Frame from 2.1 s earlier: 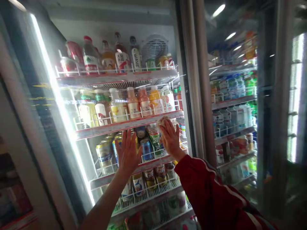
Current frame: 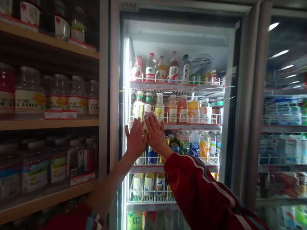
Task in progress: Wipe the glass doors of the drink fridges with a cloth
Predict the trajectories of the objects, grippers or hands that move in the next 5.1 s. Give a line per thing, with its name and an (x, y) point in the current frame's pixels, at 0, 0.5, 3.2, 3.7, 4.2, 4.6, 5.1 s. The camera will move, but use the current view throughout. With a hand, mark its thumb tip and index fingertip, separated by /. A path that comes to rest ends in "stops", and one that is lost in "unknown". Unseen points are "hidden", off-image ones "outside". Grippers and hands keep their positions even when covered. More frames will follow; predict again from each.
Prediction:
small beige cloth: (149, 119) (152, 120) hidden hidden hidden (154, 122) (157, 132)
left hand: (147, 133)/(144, 121) (154, 128)/(150, 117) unknown
right hand: (147, 132)/(144, 119) (179, 133)/(176, 123) unknown

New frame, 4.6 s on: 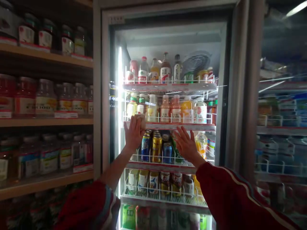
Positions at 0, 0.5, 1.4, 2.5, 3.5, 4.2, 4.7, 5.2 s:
small beige cloth: (140, 122) (142, 132) (159, 132) (200, 149) (143, 150) (136, 153) (155, 159) (174, 159)
left hand: (143, 128)/(139, 117) (147, 141)/(138, 126) (150, 145)/(145, 132) (170, 159)/(167, 146) (120, 169)/(117, 155) (112, 176)/(109, 162) (139, 178)/(136, 163) (164, 176)/(162, 162)
right hand: (177, 141)/(172, 132) (144, 134)/(141, 124) (156, 140)/(154, 131) (193, 157)/(194, 147) (140, 159)/(136, 152) (135, 164)/(130, 156) (155, 170)/(150, 161) (174, 169)/(170, 161)

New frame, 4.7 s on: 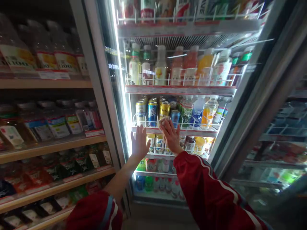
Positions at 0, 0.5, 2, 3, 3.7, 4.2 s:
small beige cloth: (164, 123) (184, 123) (179, 114) (123, 121) (119, 107) (137, 95)
left hand: (149, 139)/(146, 128) (173, 137)/(172, 126) (143, 136)/(140, 123) (123, 132)/(117, 121) (119, 131)/(112, 119) (124, 130)/(118, 117)
right hand: (164, 132)/(160, 125) (183, 132)/(179, 125) (173, 124)/(172, 115) (126, 129)/(119, 123) (122, 114)/(114, 109) (139, 101)/(133, 94)

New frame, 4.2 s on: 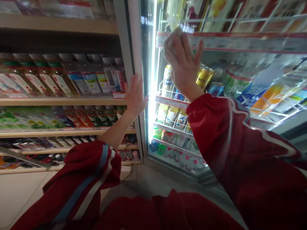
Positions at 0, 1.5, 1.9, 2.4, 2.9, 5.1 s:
small beige cloth: (174, 43) (180, 18) (143, 3) outside outside outside
left hand: (148, 96)/(143, 78) (187, 32)/(181, 7) (156, 12)/outside (179, 5)/outside (210, 4)/outside unknown
right hand: (174, 54)/(168, 41) (276, 42)/outside (256, 34)/outside (249, 33)/outside (258, 31)/outside outside

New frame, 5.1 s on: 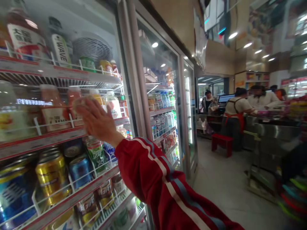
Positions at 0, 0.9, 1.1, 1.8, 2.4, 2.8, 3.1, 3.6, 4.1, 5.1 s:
small beige cloth: (84, 106) (128, 99) (113, 100) (91, 100) (63, 100) (37, 98) (57, 93) outside hidden (71, 110)
right hand: (87, 119)/(81, 107) (125, 105)/(126, 95) (111, 111)/(109, 99) (91, 112)/(86, 98) (65, 114)/(54, 98) (40, 115)/(24, 97) (46, 107)/(39, 88) outside unknown

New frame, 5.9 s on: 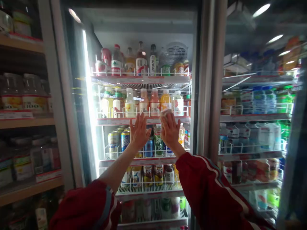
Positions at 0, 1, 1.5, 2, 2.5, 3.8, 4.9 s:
small beige cloth: (166, 117) (153, 123) (124, 129) (119, 130) (103, 130) (111, 128) (148, 126)
left hand: (149, 128)/(147, 116) (126, 136)/(121, 125) (124, 140)/(125, 130) (122, 137)/(122, 128) (109, 137)/(109, 128) (116, 137)/(114, 126) (152, 135)/(153, 125)
right hand: (164, 126)/(163, 116) (150, 131)/(149, 121) (127, 142)/(124, 127) (135, 138)/(132, 127) (134, 141)/(131, 129) (140, 141)/(139, 130) (173, 139)/(173, 128)

